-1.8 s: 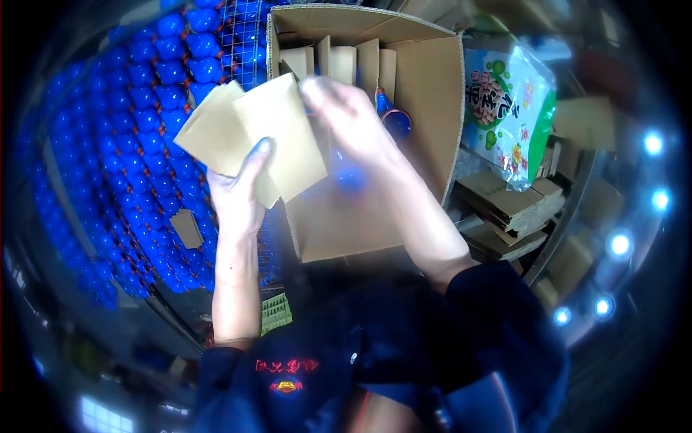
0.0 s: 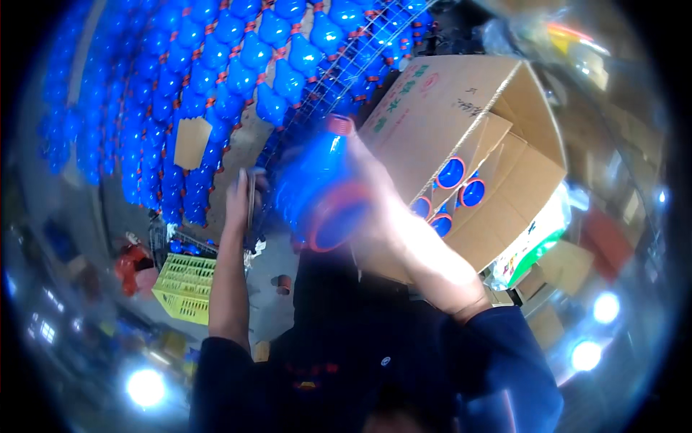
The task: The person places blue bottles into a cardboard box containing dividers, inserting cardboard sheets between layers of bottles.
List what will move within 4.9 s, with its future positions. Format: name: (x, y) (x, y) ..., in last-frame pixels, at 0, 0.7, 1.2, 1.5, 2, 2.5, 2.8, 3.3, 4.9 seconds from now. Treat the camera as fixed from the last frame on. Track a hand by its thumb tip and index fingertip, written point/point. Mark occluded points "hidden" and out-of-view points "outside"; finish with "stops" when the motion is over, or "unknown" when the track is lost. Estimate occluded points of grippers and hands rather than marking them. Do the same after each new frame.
bunch of cardboard sheets: (252, 198) (248, 222) (293, 235) (294, 252) (297, 137) (282, 117) (261, 221) (361, 308) (332, 270)
blue bottle with red trim: (322, 193) (450, 255) (460, 98) (449, 107) (455, 113) stops
blue bottle with red trim: (271, 106) (278, 154) (335, 151) (344, 161) (523, 156) (461, 144) (466, 129) (458, 122) (458, 122)
blue bottle with red trim: (289, 80) (289, 80) (289, 80) (289, 80) (289, 80) (275, 83) (292, 148) (463, 259) (491, 189)
cardboard box with dividers: (460, 168) (460, 168) (460, 168) (460, 168) (460, 168) (460, 168) (460, 168) (460, 168) (440, 192)
left hand: (256, 180)/(256, 170) (258, 178)/(275, 182) (325, 196)/(319, 194) (325, 214)/(330, 195) (312, 106)/(301, 95) (293, 97)/(264, 86) (300, 187)/(280, 128) (401, 269)/(416, 201) (347, 251)/(343, 265)
right hand: (355, 118)/(310, 138) (538, 206)/(476, 204) (474, 78)/(480, 77) (464, 90)/(464, 88) (543, 154)/(542, 150) (466, 103)/(475, 108) (485, 111)/(495, 106) (502, 243)/(489, 224) (457, 248)/(456, 251)

